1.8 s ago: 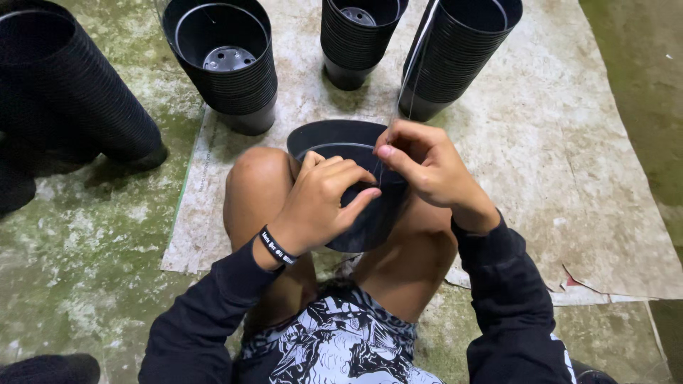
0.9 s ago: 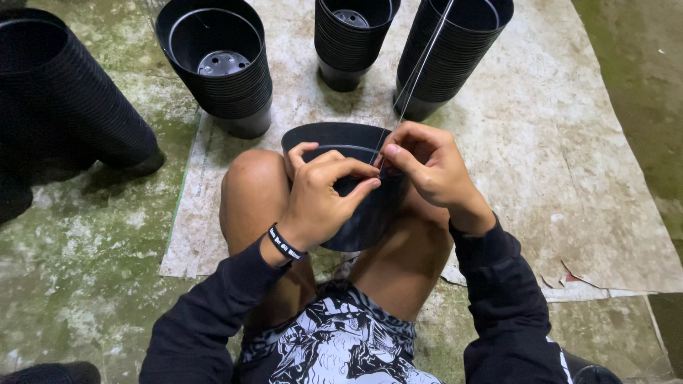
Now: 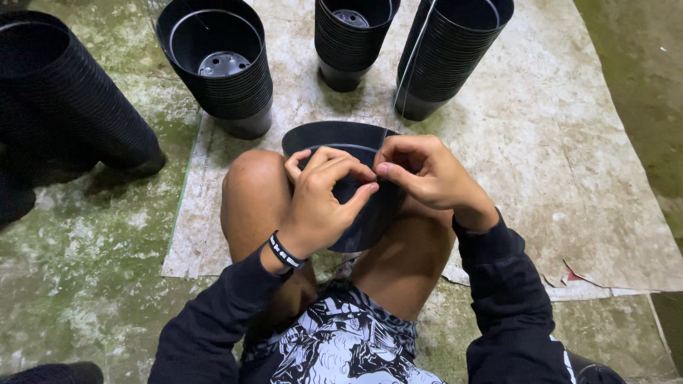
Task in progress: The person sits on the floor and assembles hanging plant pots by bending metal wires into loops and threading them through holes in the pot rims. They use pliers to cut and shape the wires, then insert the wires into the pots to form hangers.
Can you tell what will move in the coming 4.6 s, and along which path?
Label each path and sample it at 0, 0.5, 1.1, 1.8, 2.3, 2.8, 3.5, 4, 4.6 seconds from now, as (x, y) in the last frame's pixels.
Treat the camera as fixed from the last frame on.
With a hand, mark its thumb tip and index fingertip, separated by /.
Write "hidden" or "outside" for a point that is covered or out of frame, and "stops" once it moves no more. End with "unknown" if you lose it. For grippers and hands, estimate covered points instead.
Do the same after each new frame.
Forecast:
black plastic pot with wire hanger: (346, 186) (346, 186) (346, 187) (351, 184) (360, 132) (398, 85) (425, 62) (386, 92) (365, 170)
left hand: (373, 188)/(367, 181) (373, 190)/(375, 185) (373, 188)/(380, 176) (365, 216)/(366, 206) (371, 128)/(363, 123) (358, 93)/(351, 91) (368, 80)/(357, 79) (329, 82)/(324, 78) (316, 38)/(335, 51)
right hand: (381, 169)/(382, 172) (376, 165)/(378, 170) (380, 173)/(382, 173) (401, 226)/(397, 211) (394, 158)/(394, 146) (375, 131)/(381, 127) (391, 115)/(393, 118) (368, 166)/(355, 147) (392, 220)/(390, 202)

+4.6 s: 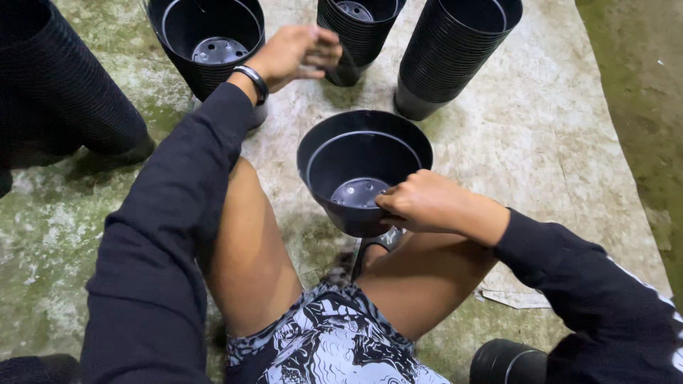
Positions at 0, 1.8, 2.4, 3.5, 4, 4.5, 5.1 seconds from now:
black plastic pot with wire hanger: (364, 171) (185, 172) stops
tall stack of black pots: (456, 50) (456, 50) (456, 50) (456, 50) (448, 70) (446, 74) (414, 82)
pliers with yellow-green handles: (388, 205) (388, 205) (391, 215) (431, 208) stops
right hand: (389, 224)/(388, 205) (358, 184)/(351, 169) (389, 231)/(395, 224) unknown

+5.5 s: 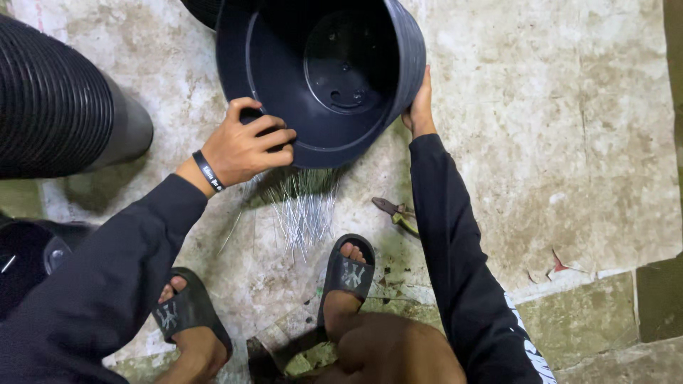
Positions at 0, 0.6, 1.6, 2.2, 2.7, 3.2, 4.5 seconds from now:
tall stack of black pots: (331, 75) (468, 117) (462, 176) stops
hooked metal wire hanger: hidden hidden (257, 177) (237, 180) (221, 230) (61, 174) outside
left hand: (281, 149)/(283, 154) (401, 180)/(414, 190) (258, 179)/(245, 169) (244, 191)/(241, 189) (185, 230)/(171, 228) (192, 172)/(216, 161) outside
right hand: (433, 49)/(396, 43) (432, 158)/(417, 150) (332, 275)/(331, 271) (337, 212)/(338, 202) (308, 256)/(320, 242) (235, 277)/(247, 274) (194, 349)/(220, 341)

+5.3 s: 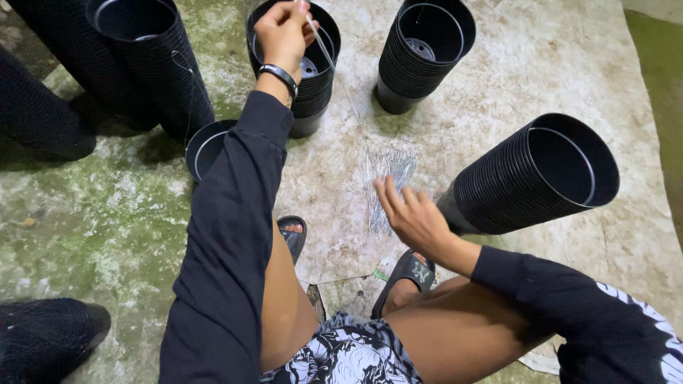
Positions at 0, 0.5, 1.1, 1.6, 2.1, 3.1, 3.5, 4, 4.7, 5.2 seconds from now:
pliers with yellow-green handles: (463, 247) (463, 247) (463, 247) (458, 247) (453, 246) (378, 221) (371, 215) (369, 213) (370, 215) (364, 225)
hooked metal wire hanger: (326, 53) (359, 178) (372, 157) (360, 190) (322, 213) (325, 206) (324, 209) (324, 208) (326, 209) (323, 217)
left hand: outside/(309, 8) (411, 147)/(410, 148) (421, 154)/(417, 149) (397, 190)/(392, 187) (354, 218)/(351, 219) (357, 208)/(355, 209) (357, 210)/(355, 210) (356, 209)/(354, 209) (357, 208)/(354, 209) (351, 216)/(349, 217)
right hand: (398, 212)/(383, 186) (432, 152)/(427, 133) (426, 152)/(430, 151) (415, 223)/(417, 226) (447, 260)/(465, 238) (383, 246)/(370, 228) (374, 240)/(361, 225) (375, 238)/(361, 222) (363, 237)/(363, 231) (355, 242)/(359, 241)

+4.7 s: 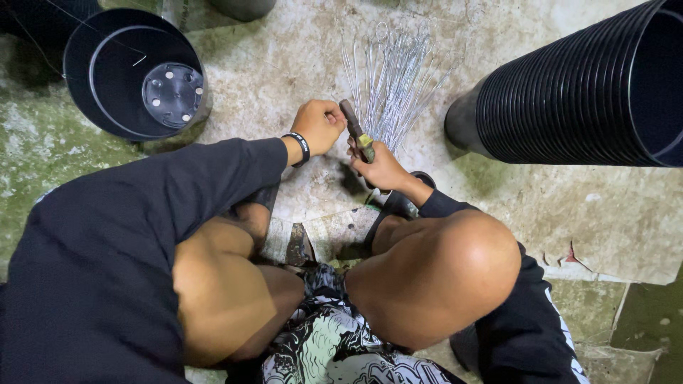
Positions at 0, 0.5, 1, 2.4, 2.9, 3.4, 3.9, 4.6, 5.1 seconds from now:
pliers with yellow-green handles: (359, 135) (351, 146) (349, 158) (354, 189) stops
hooked metal wire hanger: (299, 126) (297, 135) (300, 121) (299, 96) (292, 94) (288, 95) (288, 98) stops
left hand: (341, 122)/(338, 123) (334, 132)/(332, 133) (343, 118)/(340, 120) (384, 106)/(379, 103) (384, 102)/(379, 97) (381, 104)/(378, 100) (382, 100)/(377, 97) (380, 103)/(376, 100) (378, 101)/(372, 96)
right hand: (351, 160)/(350, 150) (341, 163)/(346, 160) (351, 169)/(355, 158) (393, 105)/(394, 101) (405, 102)/(409, 101) (403, 101)/(409, 101) (401, 104)/(406, 99) (397, 105)/(395, 105) (396, 106)/(394, 108)

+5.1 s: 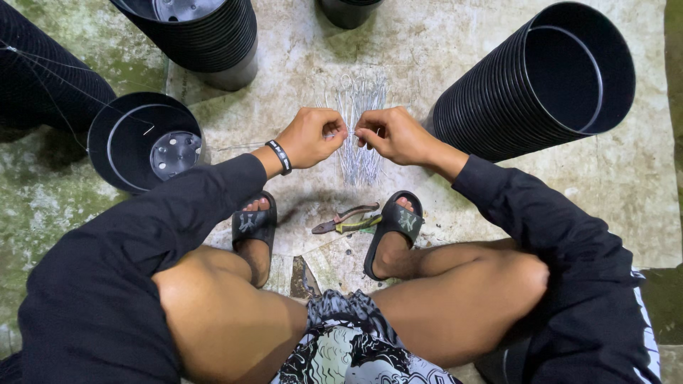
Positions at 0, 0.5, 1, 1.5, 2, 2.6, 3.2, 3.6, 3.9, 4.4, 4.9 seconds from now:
hooked metal wire hanger: (275, 141) (276, 138) (275, 138) (275, 141) (277, 138) (285, 130) (245, 152) (227, 154) (242, 131) (241, 120) (284, 78)
left hand: (345, 133)/(340, 130) (346, 132)/(341, 130) (347, 130)/(341, 130) (347, 130)/(342, 129) (345, 123)/(341, 123) (329, 118)/(330, 119) (298, 128)/(298, 129) (306, 128)/(306, 129) (331, 129)/(334, 127) (346, 139)/(343, 138) (340, 142)/(350, 124)
right hand: (359, 134)/(359, 136) (356, 140)/(358, 132) (353, 135)/(356, 130) (352, 133)/(358, 130) (351, 126)/(362, 125) (340, 129)/(350, 118) (500, 271)/(496, 232) (480, 212)/(478, 174) (368, 130)/(365, 124) (349, 137)/(354, 152) (391, 86)/(392, 101)

